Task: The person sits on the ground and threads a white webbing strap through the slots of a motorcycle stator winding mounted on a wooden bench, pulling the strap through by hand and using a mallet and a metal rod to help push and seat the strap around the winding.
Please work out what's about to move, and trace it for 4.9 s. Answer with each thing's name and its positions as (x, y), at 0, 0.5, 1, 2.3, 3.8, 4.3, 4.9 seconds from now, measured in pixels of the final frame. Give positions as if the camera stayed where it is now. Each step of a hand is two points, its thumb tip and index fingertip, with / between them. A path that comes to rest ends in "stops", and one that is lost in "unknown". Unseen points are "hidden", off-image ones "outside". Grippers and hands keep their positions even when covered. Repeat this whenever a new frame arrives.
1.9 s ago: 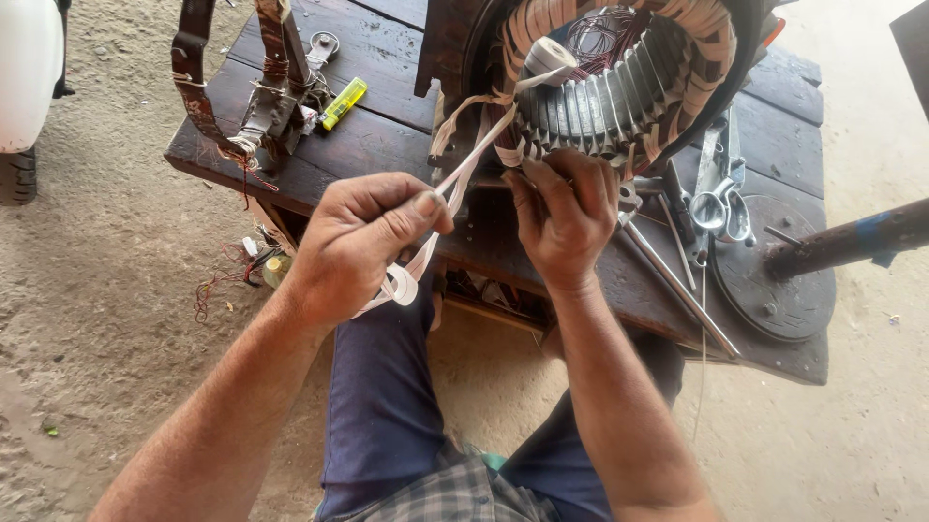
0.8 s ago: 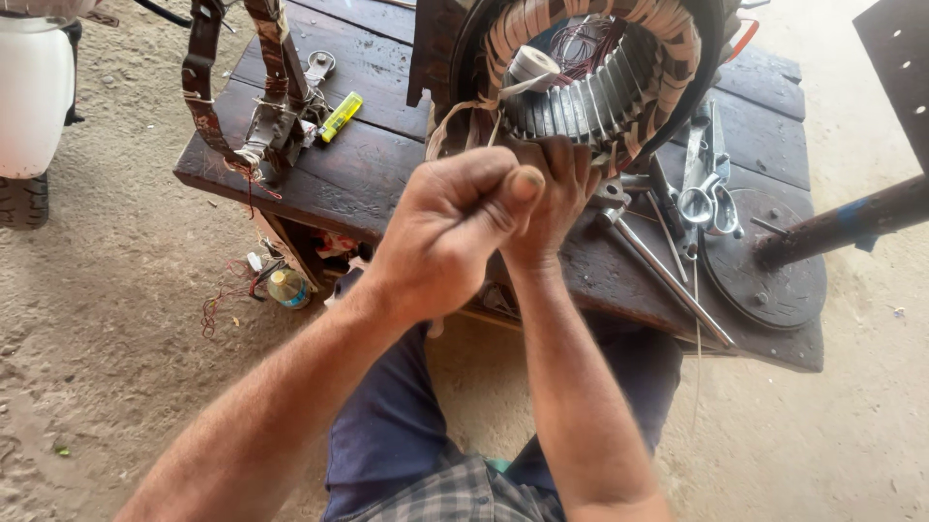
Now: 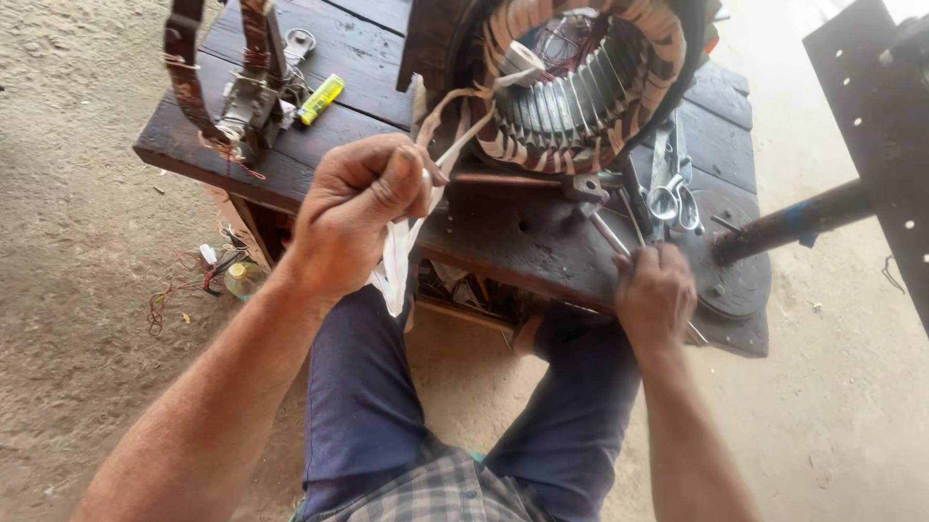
white webbing strap: (425, 181) (431, 154) (427, 143) (442, 166) (448, 178) (441, 176) (443, 172)
red-tipped metal mallet: (621, 249) (510, 229) (500, 196) (562, 184) (517, 208) (540, 271) (523, 210)
left hand: (407, 161)/(437, 187) (414, 160)/(417, 209) (413, 152)/(419, 199) (450, 205)/(428, 251) (447, 210)/(439, 251) (430, 212)/(435, 249) (451, 220)/(427, 271)
right hand: (618, 260)/(636, 262) (530, 239)/(547, 233) (515, 214)/(541, 227) (586, 206)/(591, 216) (527, 249)/(486, 276) (546, 255)/(554, 252) (530, 240)/(556, 243)

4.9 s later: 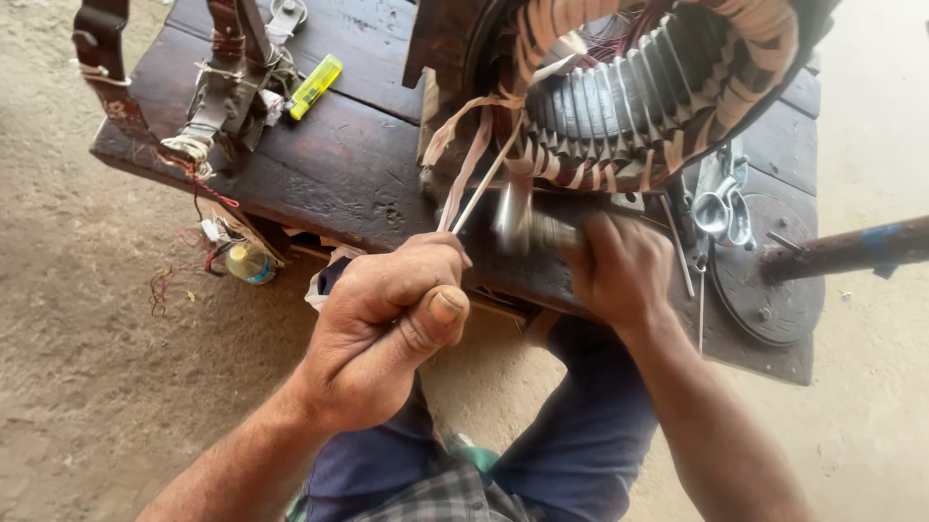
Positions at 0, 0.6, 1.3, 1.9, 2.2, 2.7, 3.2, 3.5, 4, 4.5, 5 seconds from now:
white webbing strap: (457, 225) (420, 214) (444, 227) (458, 230) (456, 229) (461, 229) (475, 235) (477, 237) (472, 239) (462, 328) (415, 347)
red-tipped metal mallet: (552, 232) (519, 219) (509, 293) (532, 288) (562, 234) (622, 236) (532, 220) (515, 235) (640, 275) (666, 279) (666, 279)
left hand: (465, 301)/(433, 344) (344, 191)/(374, 252) (390, 238)/(410, 287) (429, 277)/(413, 320) (434, 276)/(415, 319) (432, 273)/(421, 309) (463, 279)/(440, 318) (470, 279)/(452, 319) (504, 288)/(464, 318) (463, 371)/(451, 373) (412, 373)/(401, 362)
right hand: (556, 257)/(585, 260) (534, 240)/(549, 248) (521, 279)/(554, 274) (567, 267)/(572, 278) (574, 253)/(590, 250) (622, 280)/(581, 287) (552, 251)/(506, 281) (525, 269)/(486, 304) (627, 285)/(651, 289) (517, 254)/(493, 258) (449, 304)/(429, 297)

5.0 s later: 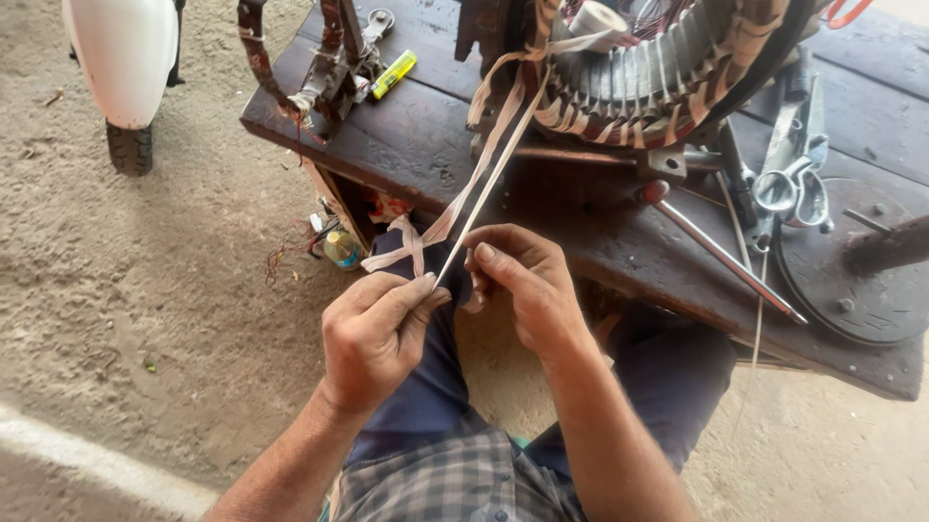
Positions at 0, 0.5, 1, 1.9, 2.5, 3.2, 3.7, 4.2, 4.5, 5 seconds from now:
white webbing strap: (446, 268) (436, 297) (447, 290) (431, 332) (458, 275) (471, 247) (482, 233) (467, 230) stops
roll of white tape: (597, 26) (597, 26) (597, 26) (597, 26) (597, 26) (597, 26) (597, 26) (597, 26) (585, 21) (564, 27)
left hand: (442, 292)/(432, 277) (442, 316)/(432, 331) (438, 333)/(419, 303) (417, 368)/(418, 359) (463, 271)/(462, 263) (494, 205)/(486, 206) (522, 142)/(516, 139) (516, 138)/(515, 125) (521, 137)/(523, 127) (520, 130)/(523, 118)
right hand: (485, 248)/(469, 243) (462, 281)/(453, 272) (461, 270)/(452, 272) (443, 318)/(443, 312) (448, 319)/(447, 318) (457, 320)/(458, 325) (457, 319)/(461, 326) (591, 112)/(587, 100) (587, 64)/outside (589, 60)/(575, 13)

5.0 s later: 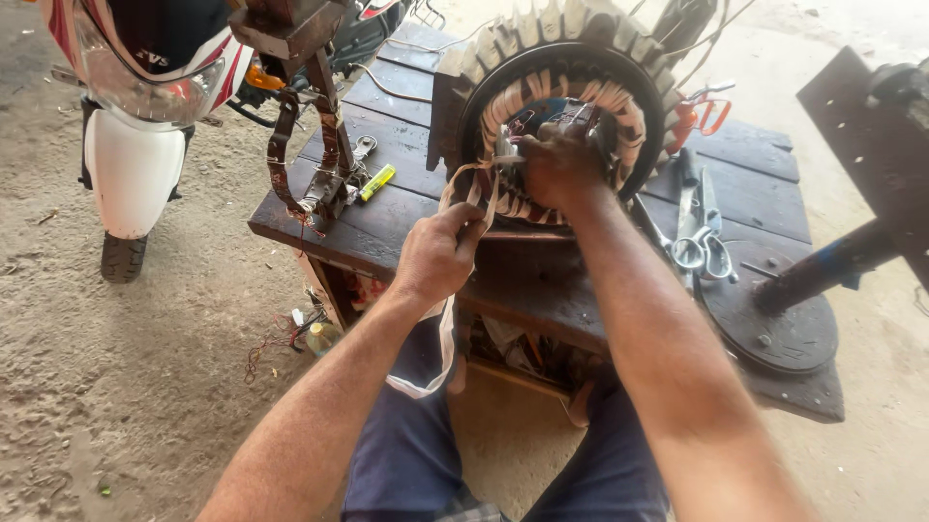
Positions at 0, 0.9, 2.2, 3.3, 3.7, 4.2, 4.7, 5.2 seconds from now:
white webbing strap: (449, 304) (439, 292) (540, 272) (483, 339) (491, 333) (547, 379) (516, 390) (514, 390)
roll of white tape: (508, 148) hidden (604, 414) (564, 416) (575, 323) (597, 301) stops
red-tipped metal mallet: (654, 306) (654, 306) (654, 306) (654, 306) (654, 306) (651, 297) (547, 231) (540, 223)
left hand: (481, 222)/(483, 213) (480, 208)/(483, 206) (471, 219)/(471, 208) (480, 260)/(490, 263) (491, 229)/(488, 246) (511, 234)/(498, 245) (521, 260)/(504, 262) (526, 265)/(511, 267)
right hand: (529, 170)/(515, 138) (760, 382)/(801, 364) (598, 387)/(571, 393) (568, 420)/(581, 409) (561, 317)/(574, 290) (653, 304)/(672, 304) (585, 260)/(589, 269) (580, 238)/(598, 244)

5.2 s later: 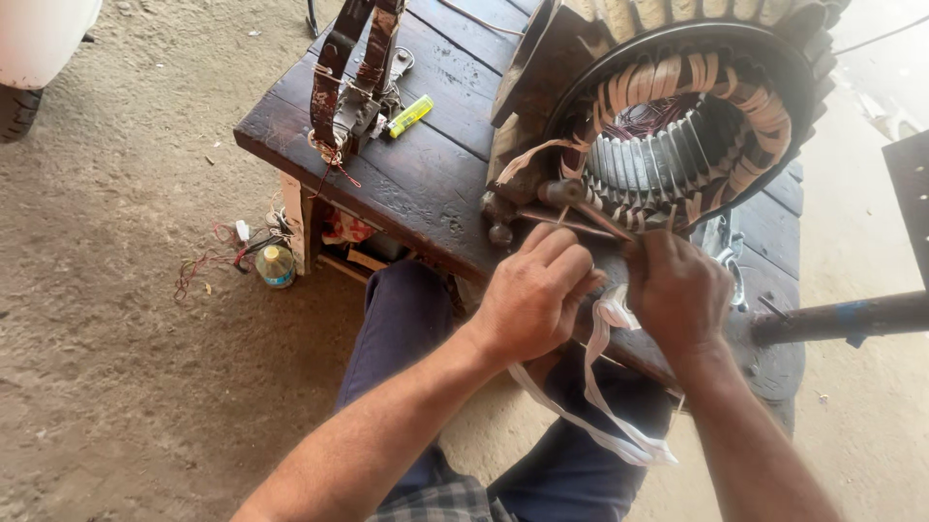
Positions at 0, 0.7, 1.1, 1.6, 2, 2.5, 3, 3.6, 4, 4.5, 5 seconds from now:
white webbing strap: (559, 410) (551, 412) (555, 415) (544, 382) (536, 352) (553, 362) (526, 329) (508, 333) (495, 298) (514, 324) (528, 355)
red-tipped metal mallet: (602, 220) (636, 215) (583, 216) (751, 278) (718, 265) (695, 260) (726, 260) (774, 271) (762, 265) (705, 258) (681, 284)
left hand: (595, 275)/(578, 273) (589, 275)/(572, 273) (582, 283)/(568, 276) (568, 257)/(549, 264) (552, 248)/(539, 267) (547, 249)/(531, 270) (536, 240)/(524, 263) (501, 223)/(510, 233) (492, 208)/(499, 225) (512, 220)/(503, 247) (516, 218)/(511, 242)
right hand: (638, 247)/(652, 257) (661, 229)/(669, 247) (605, 242)/(638, 224) (689, 278)/(640, 276) (652, 280)/(600, 292) (620, 269)/(571, 290) (614, 263)/(570, 279) (619, 251)/(563, 262) (608, 253)/(550, 265) (572, 270)/(526, 288) (576, 286)/(545, 302)

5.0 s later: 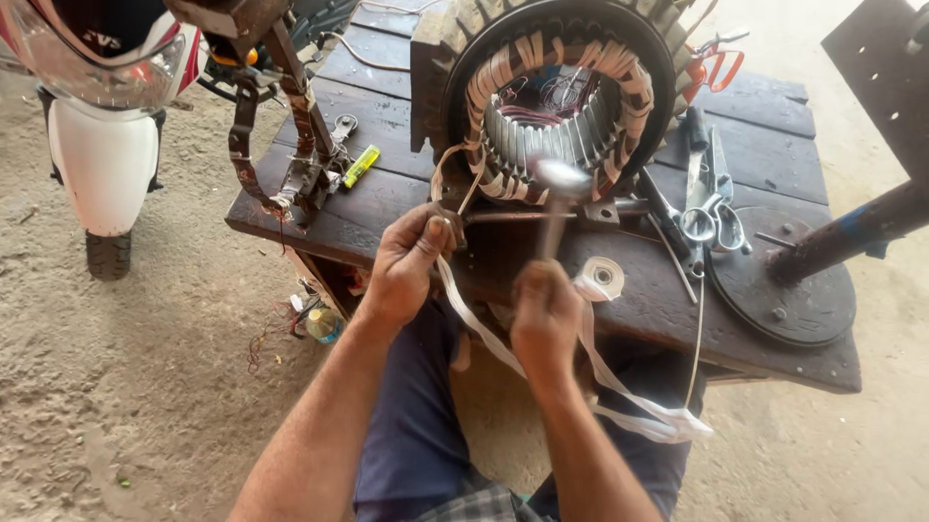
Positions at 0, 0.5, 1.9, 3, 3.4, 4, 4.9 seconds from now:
white webbing strap: (491, 342) (489, 344) (494, 350) (521, 364) (495, 357) (493, 341) (497, 356)
red-tipped metal mallet: (553, 232) (524, 240) (520, 240) (705, 285) stops
left hand: (440, 220)/(451, 243) (429, 212)/(446, 234) (403, 175)/(418, 211) (454, 220)/(459, 246) (462, 202)/(467, 240) (474, 233)/(466, 253) (481, 295)/(470, 285)
right hand: (531, 268)/(514, 291) (524, 275)/(522, 300) (539, 282)/(544, 269) (587, 223)/(603, 212) (472, 169)/(491, 149) (469, 164)/(486, 157) (462, 189)/(453, 194)

